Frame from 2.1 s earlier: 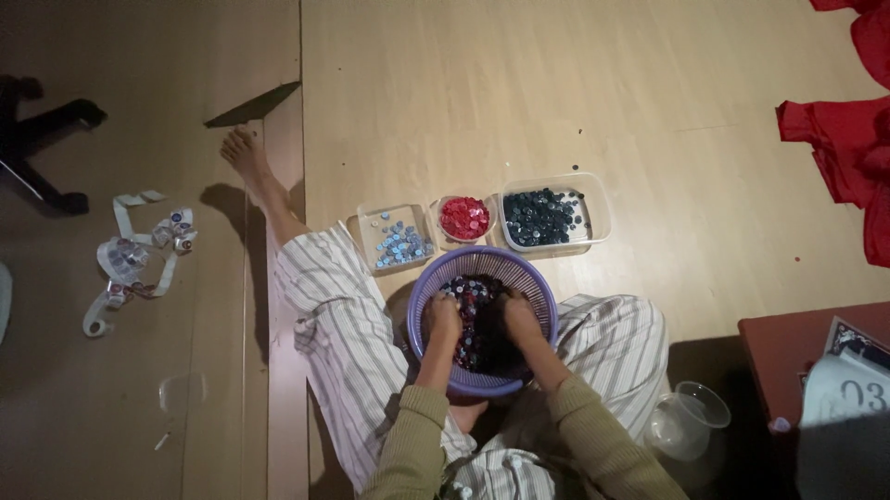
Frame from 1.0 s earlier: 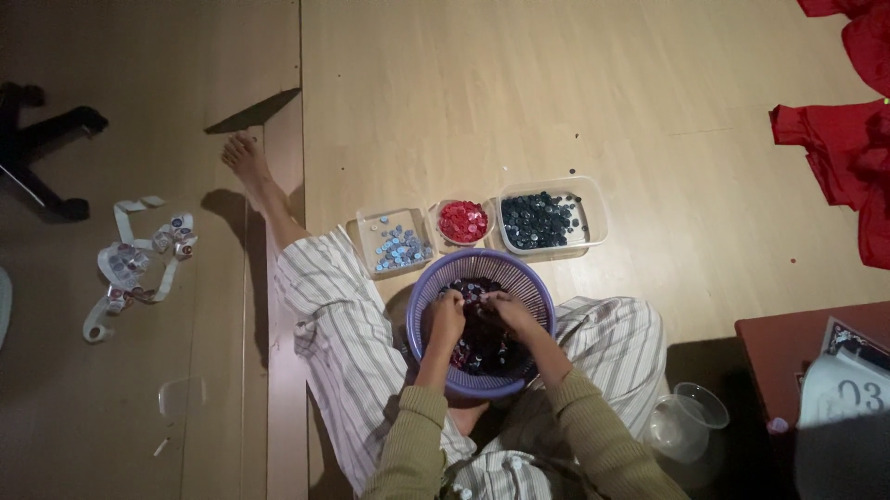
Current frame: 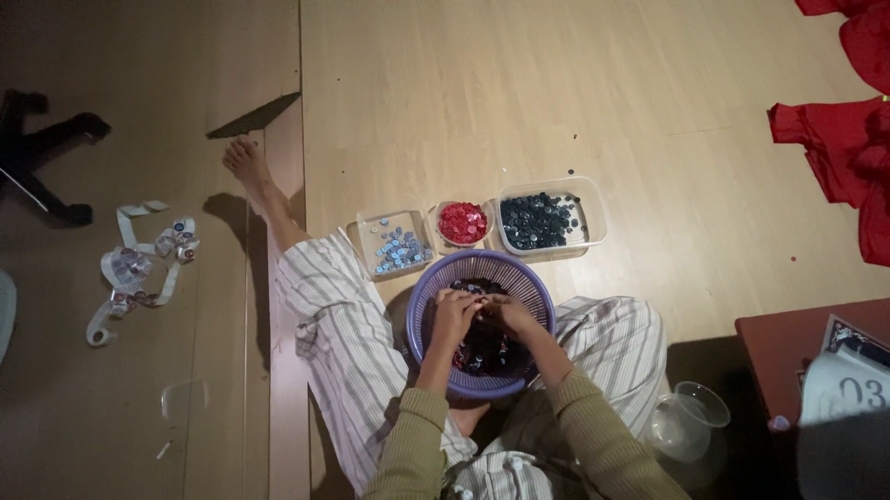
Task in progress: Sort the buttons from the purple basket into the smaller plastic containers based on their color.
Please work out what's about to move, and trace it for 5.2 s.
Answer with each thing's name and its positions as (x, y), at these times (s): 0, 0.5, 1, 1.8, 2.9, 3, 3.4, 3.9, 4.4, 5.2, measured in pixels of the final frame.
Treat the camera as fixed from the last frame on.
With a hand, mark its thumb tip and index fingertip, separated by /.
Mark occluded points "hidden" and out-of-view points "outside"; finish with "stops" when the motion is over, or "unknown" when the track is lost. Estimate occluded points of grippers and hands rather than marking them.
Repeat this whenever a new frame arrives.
left hand: (479, 302)/(479, 297) (470, 293)/(469, 296) (460, 296)/(460, 294) (462, 293)/(464, 296) (458, 298)/(462, 296) (460, 299)/(463, 297) (461, 296)/(464, 295) (456, 293)/(459, 300) (473, 300)/(469, 299) (452, 295)/(460, 299)
right hand: (478, 302)/(474, 297) (482, 298)/(478, 297) (480, 298)/(480, 289) (484, 298)/(483, 286) (492, 297)/(489, 295) (491, 297)/(490, 296) (485, 319)/(488, 314) (483, 311)/(485, 311) (474, 299)/(473, 299) (480, 312)/(478, 308)

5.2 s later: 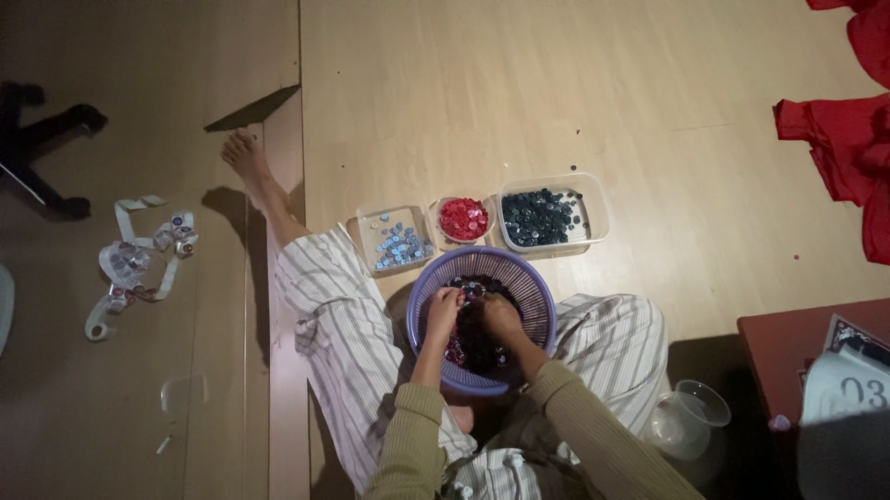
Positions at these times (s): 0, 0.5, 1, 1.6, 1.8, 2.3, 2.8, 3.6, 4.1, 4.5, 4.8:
left hand: (455, 289)/(462, 293) (459, 282)/(462, 292) (470, 287)/(466, 290) (458, 287)/(455, 280) (459, 286)/(458, 281) (457, 285)/(464, 282) (466, 286)/(462, 288) (457, 279)/(464, 288) (461, 281)/(466, 288) (479, 291)/(475, 293) (480, 295)/(477, 291)
right hand: (482, 306)/(480, 303) (474, 294)/(474, 293) (474, 293)/(473, 293) (485, 288)/(487, 290) (480, 302)/(484, 299) (481, 289)/(479, 293) (478, 290)/(479, 291) (483, 304)/(481, 301) (480, 302)/(481, 300) (482, 299)/(481, 296) (483, 295)/(479, 293)

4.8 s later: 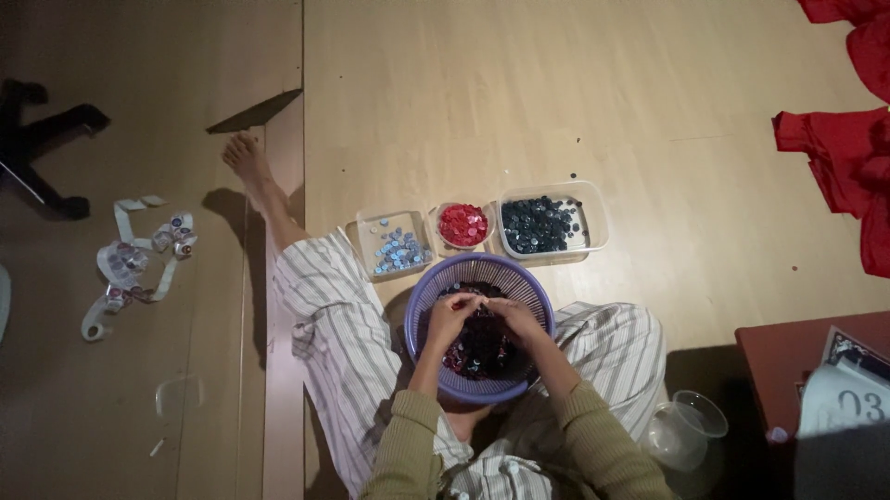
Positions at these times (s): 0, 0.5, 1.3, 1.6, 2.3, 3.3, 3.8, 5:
left hand: (480, 301)/(478, 296) (467, 292)/(469, 292) (462, 296)/(468, 303) (466, 286)/(461, 294) (464, 287)/(464, 302) (471, 291)/(468, 290) (465, 290)/(465, 292) (472, 303)/(471, 307)
right hand: (483, 301)/(479, 298) (484, 300)/(479, 300) (481, 306)/(482, 315) (461, 353)/(473, 348) (459, 353)/(468, 350) (478, 290)/(476, 289) (479, 289)/(477, 286) (476, 299)/(473, 294)

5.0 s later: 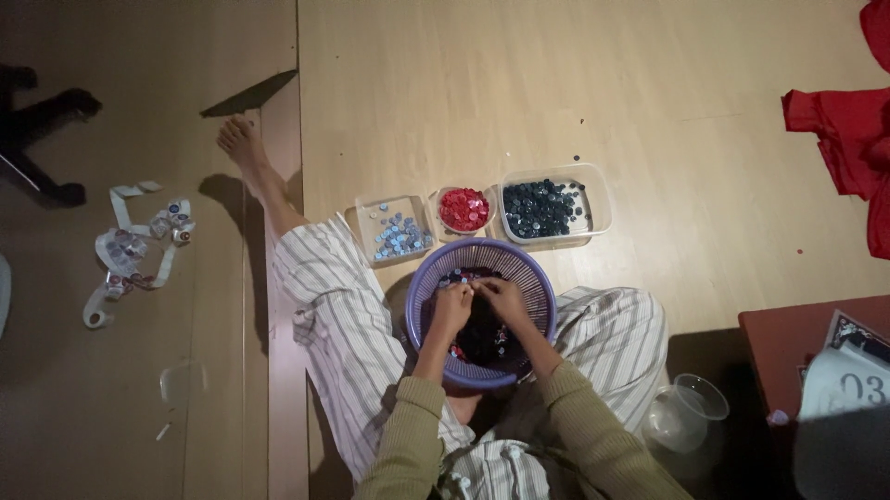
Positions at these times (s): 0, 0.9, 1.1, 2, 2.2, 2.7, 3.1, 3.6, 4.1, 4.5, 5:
left hand: (471, 289)/(470, 293) (468, 282)/(467, 287) (445, 277)/(453, 285) (455, 270)/(462, 277) (455, 269)/(460, 274) (467, 276)/(465, 279) (483, 291)/(475, 278) (473, 284)/(473, 277) (474, 285)/(476, 278) (474, 282)/(474, 278) (480, 289)/(482, 280)
right hand: (475, 285)/(472, 280) (486, 274)/(484, 274) (495, 275)/(492, 283) (457, 342)/(464, 349) (456, 345)/(463, 353) (478, 282)/(477, 279) (470, 275)/(466, 278) (475, 281)/(480, 288) (479, 281)/(485, 289) (478, 282)/(485, 292) (481, 280)/(493, 293)

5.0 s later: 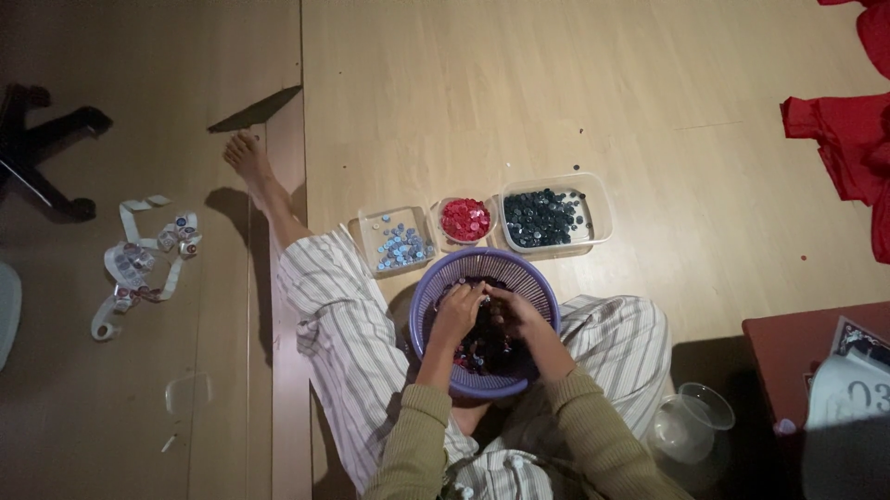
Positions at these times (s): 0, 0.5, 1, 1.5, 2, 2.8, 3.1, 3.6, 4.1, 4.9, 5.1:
left hand: (482, 295)/(484, 286) (488, 294)/(485, 291) (473, 289)/(473, 288) (462, 285)/(464, 300) (462, 280)/(468, 293) (475, 283)/(471, 286) (480, 290)/(476, 284) (468, 283)/(467, 284) (463, 279)/(468, 283) (455, 281)/(464, 296) (453, 281)/(463, 293)
right hand: (483, 286)/(495, 298) (485, 290)/(496, 299) (489, 292)/(487, 294) (489, 303)/(485, 294) (489, 304)/(491, 304) (474, 291)/(475, 292) (476, 285)/(472, 284) (475, 285)/(473, 290) (493, 277)/(481, 293) (490, 285)/(486, 290) (470, 300)/(473, 300)

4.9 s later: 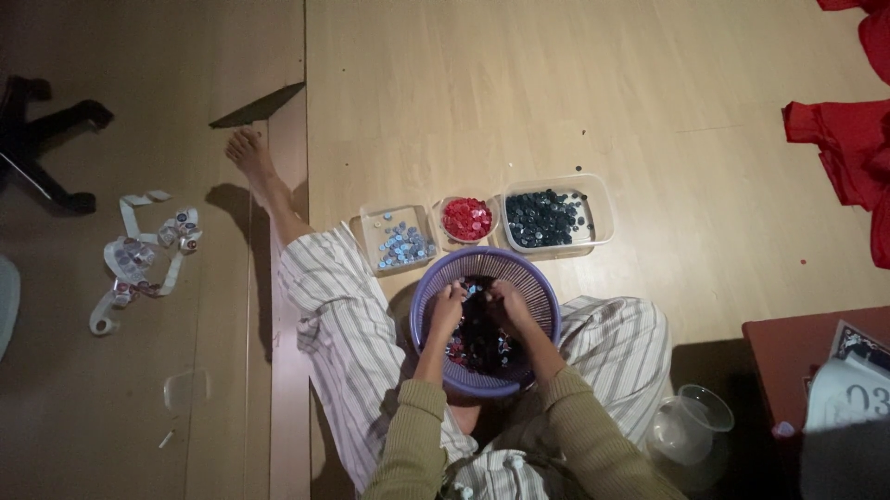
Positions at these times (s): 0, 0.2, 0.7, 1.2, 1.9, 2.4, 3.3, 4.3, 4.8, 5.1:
left hand: (456, 281)/(464, 295) (453, 280)/(464, 293) (456, 281)/(466, 294) (479, 284)/(476, 284) (465, 282)/(465, 287) (474, 286)/(475, 294) (525, 349)/(513, 356) (466, 226)/(472, 215) (465, 233)/(466, 233) (473, 230)/(469, 232)
right hand: (490, 285)/(486, 290) (470, 300)/(474, 300) (481, 310)/(485, 310) (480, 286)/(480, 294) (483, 285)/(490, 295) (495, 288)/(491, 298) (487, 210)/(476, 202) (499, 267)/(503, 270) (492, 264)/(497, 269) (493, 262)/(498, 267)

